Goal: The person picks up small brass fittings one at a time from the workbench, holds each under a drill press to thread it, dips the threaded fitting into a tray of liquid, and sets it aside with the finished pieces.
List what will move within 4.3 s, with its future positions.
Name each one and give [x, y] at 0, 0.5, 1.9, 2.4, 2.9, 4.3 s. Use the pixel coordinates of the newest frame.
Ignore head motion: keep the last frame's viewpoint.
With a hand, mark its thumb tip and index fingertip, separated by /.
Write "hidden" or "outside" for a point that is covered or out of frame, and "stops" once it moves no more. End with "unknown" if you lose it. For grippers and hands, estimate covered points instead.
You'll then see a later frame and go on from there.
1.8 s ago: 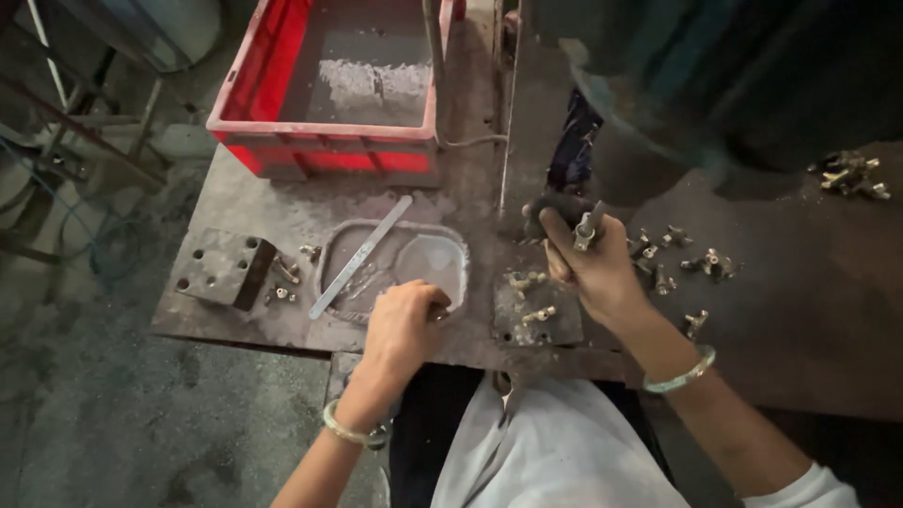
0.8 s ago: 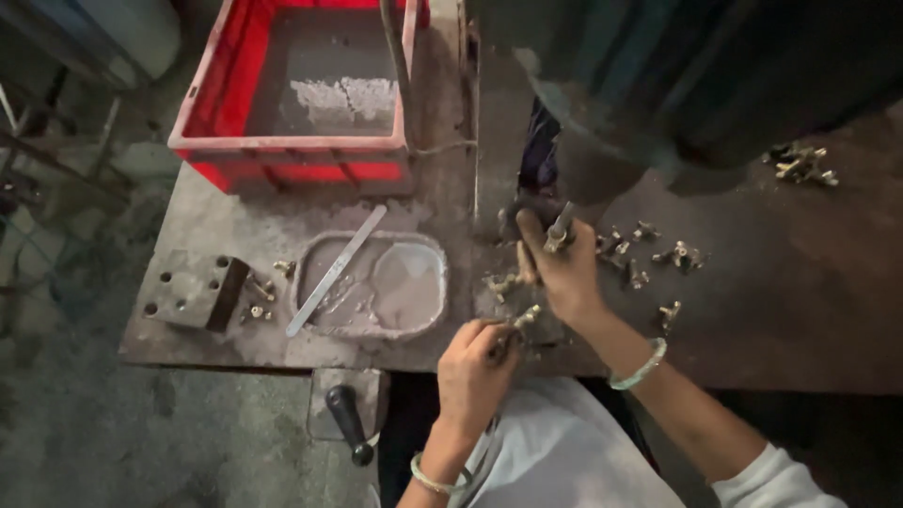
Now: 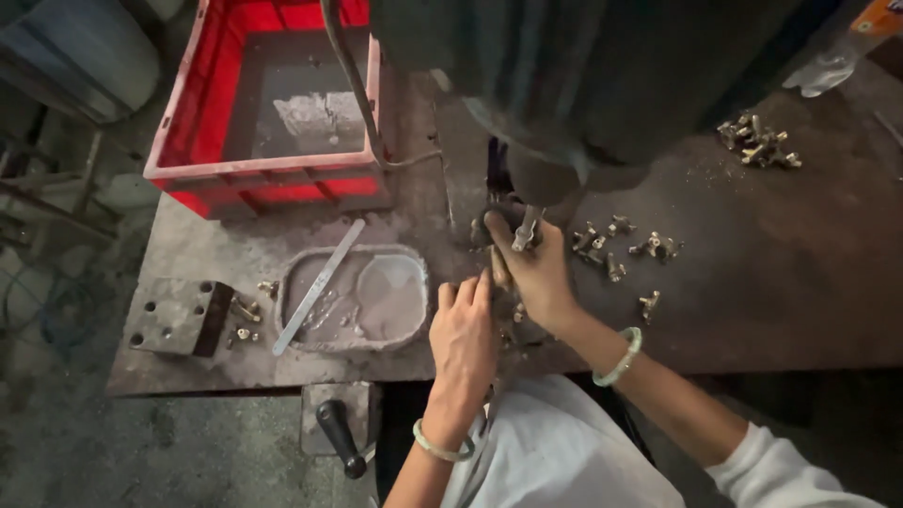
brass valve fitting: hidden hidden [485, 324] [480, 335] [486, 262] [486, 291]
dark rag: [504, 217] [507, 215] [492, 220] [498, 220] [497, 227] [521, 310]
left hand: [487, 319]/[482, 274] [491, 321]/[492, 290] [481, 330]/[463, 302] [477, 337]/[458, 310] [484, 290]/[460, 249] [486, 461]/[490, 447]
right hand: [487, 225]/[489, 239] [496, 220]/[498, 234] [485, 221]/[485, 235] [489, 220]/[487, 235] [492, 256]/[493, 241] [543, 351]/[536, 336]

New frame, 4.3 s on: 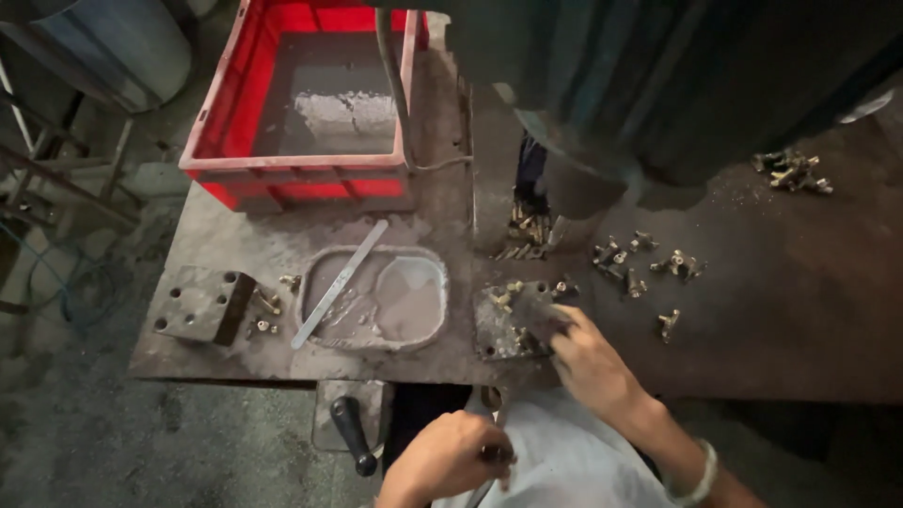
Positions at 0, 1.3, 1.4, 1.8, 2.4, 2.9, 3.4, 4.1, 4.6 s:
brass valve fitting: [522, 337] [546, 247] [546, 247] [541, 250] [547, 245] [547, 232] [550, 244] stops
dark rag: [539, 316] [566, 260] [568, 265] [560, 275] [568, 272] [566, 265] [565, 274] [574, 258] [573, 256]
left hand: [498, 466]/[502, 452] [517, 299]/[504, 260] [515, 315]/[508, 272] [518, 334]/[525, 288] [515, 326]/[520, 286] [516, 328]/[521, 280] [518, 328]/[521, 286] stops
right hand: [560, 358]/[553, 343] [547, 269]/[541, 255] [544, 268]/[534, 261] [542, 277]/[540, 266] [541, 265]/[537, 267] [546, 275]/[537, 260] [541, 263]/[535, 262] stops

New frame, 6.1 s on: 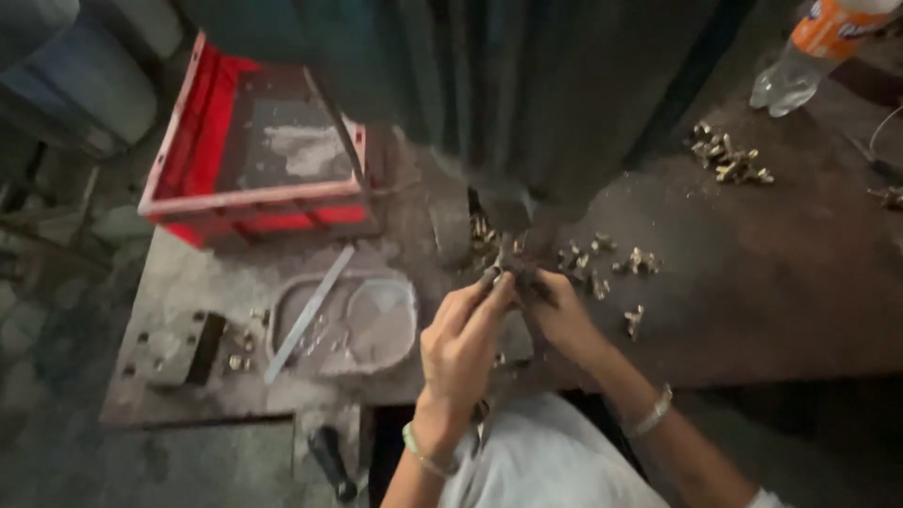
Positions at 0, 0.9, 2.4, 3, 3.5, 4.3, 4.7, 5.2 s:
brass valve fitting: [495, 272] [519, 274] hidden hidden hidden hidden hidden hidden
brass valve fitting: hidden hidden hidden [565, 379] [577, 371] [594, 359] [501, 356] [467, 361]
dark rag: [529, 282] [548, 284] [644, 332] [636, 303] [625, 340] [599, 377] [550, 377] [486, 377]
small brass plug pin: hidden hidden hidden hidden [538, 317] [560, 316] [483, 330] [393, 346]
left hand: [481, 308]/[478, 286] [465, 318]/[468, 284] [541, 301]/[538, 286] [561, 383]/[566, 365] [520, 360]/[529, 322] [544, 335]/[545, 322] [370, 342]/[377, 331] [390, 348]/[395, 338]
right hand: [516, 297]/[510, 279] [531, 306]/[529, 285] [619, 344]/[637, 334] [616, 312]/[637, 320] [601, 350]/[604, 342] [594, 372]/[581, 369] [515, 353]/[503, 353] [474, 363]/[464, 362]

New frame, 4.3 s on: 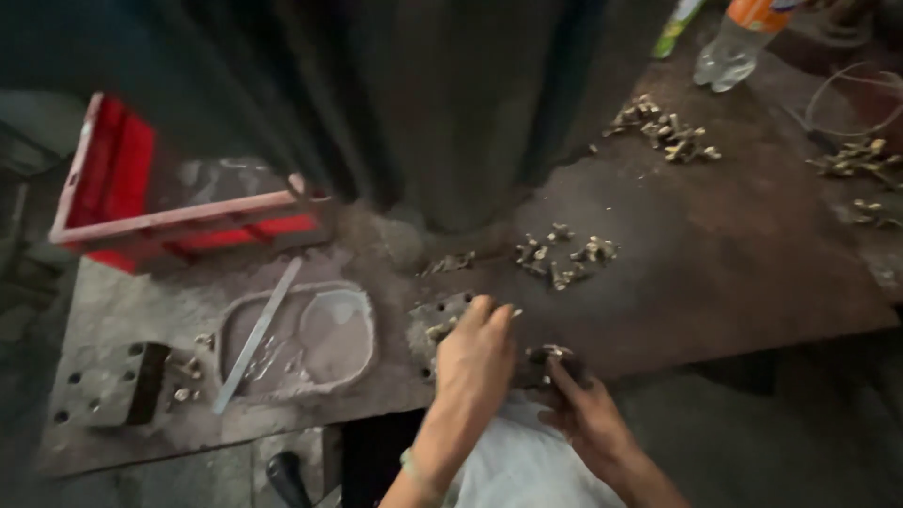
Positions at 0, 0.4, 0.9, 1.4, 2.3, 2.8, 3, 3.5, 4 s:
brass valve fitting: [553, 353] [459, 359] [424, 368] [375, 357] [445, 267] stops
dark rag: [559, 370] [510, 375] [445, 383] [403, 349] [474, 270] [479, 277] [471, 290] [428, 260] [424, 251]
small brass plug pin: [514, 313] [438, 334] [348, 359] [354, 355] hidden hidden hidden hidden hidden
left hand: [500, 334]/[499, 321] [318, 359]/[325, 347] [344, 362]/[349, 351] [340, 362]/[345, 346] [421, 374]/[404, 336] [451, 375]/[442, 319] [451, 371]/[441, 313] [454, 377]/[442, 319] [449, 368]/[444, 324]
right hand: [553, 366]/[541, 364] [474, 355]/[462, 356] [431, 370]/[422, 368] [389, 370]/[396, 359] [455, 282]/[443, 284] [457, 286]/[450, 281] [449, 287]/[444, 284] [411, 264]/[432, 280] [414, 256]/[436, 287]

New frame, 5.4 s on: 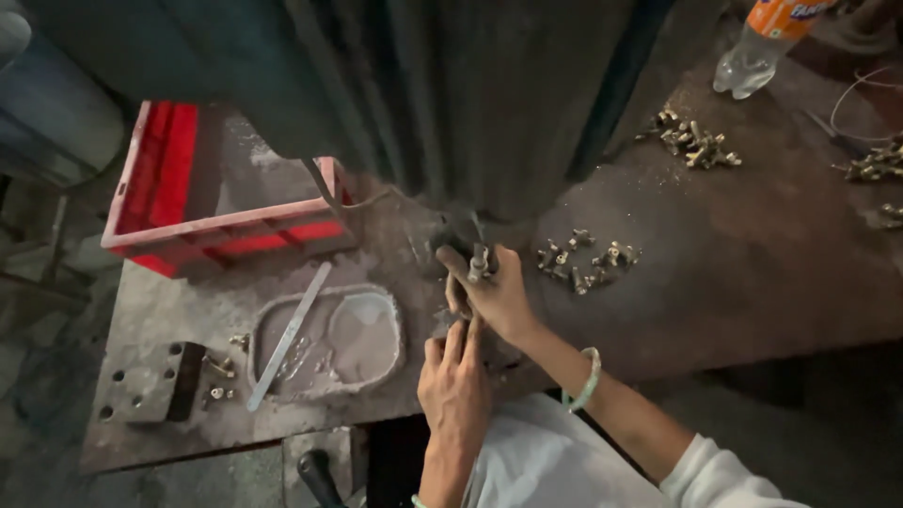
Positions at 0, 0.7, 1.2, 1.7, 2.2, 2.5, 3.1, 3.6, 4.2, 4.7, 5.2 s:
brass valve fitting: hidden hidden hidden hidden [594, 206] [602, 226] [537, 408] hidden hidden [478, 349] [478, 349]
dark rag: [451, 251] [444, 252] hidden hidden hidden hidden [444, 277] [443, 259] [445, 265] [441, 266] [451, 248]
small brass plug pin: hidden hidden hidden hidden hidden hidden hidden hidden [525, 316] [451, 335] [383, 353]
left hand: [477, 364]/[474, 319] [494, 344]/[474, 305] [602, 253]/[597, 244] [603, 252]/[600, 245] [592, 212]/[585, 195] [593, 232]/[592, 209] [543, 409]/[554, 400] [514, 356]/[521, 331] [490, 371]/[499, 331] [536, 346]/[531, 328] [370, 358]/[377, 346]
right hand: [443, 255]/[465, 286] [439, 263]/[457, 285] [437, 263]/[443, 266] [439, 261]/[443, 259] [449, 274]/[470, 281] [444, 267]/[469, 274] [439, 292]/[446, 298] [438, 291]/[459, 294] [437, 288]/[456, 286] [430, 275]/[450, 289] [438, 255]/[444, 268]

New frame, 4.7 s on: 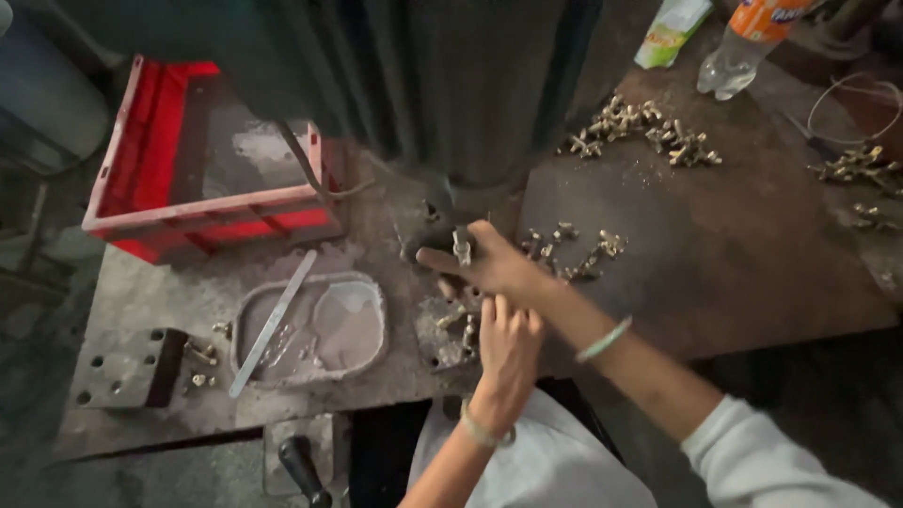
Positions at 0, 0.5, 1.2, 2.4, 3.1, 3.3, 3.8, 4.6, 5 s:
brass valve fitting: [450, 319] [450, 319] [450, 319] hidden [442, 354] [417, 294] [435, 288] [429, 312] [429, 312]
brass valve fitting: [461, 248] [470, 244] [470, 246] [465, 243] [469, 248] [471, 250] [474, 265] [479, 392] hidden
dark rag: [432, 247] [442, 229] [444, 233] [438, 227] [441, 231] [440, 237] [447, 254] [501, 389] [477, 316]
small brass plug pin: [441, 317] [373, 335] [413, 341] hidden hidden hidden hidden hidden hidden
left hand: [524, 331]/[520, 313] [360, 339]/[367, 328] [404, 357]/[405, 342] [451, 332]/[448, 307] [439, 362]/[423, 335] [422, 312]/[396, 276] [423, 302]/[405, 272] [455, 380]/[455, 363] [406, 330]/[401, 303]
right hand: [421, 255]/[441, 271] [429, 235]/[435, 249] [433, 234]/[447, 254] [430, 234]/[447, 255] [433, 234]/[446, 262] [432, 245]/[442, 261] [445, 269]/[438, 248] [519, 389]/[502, 356] [500, 340]/[488, 331]

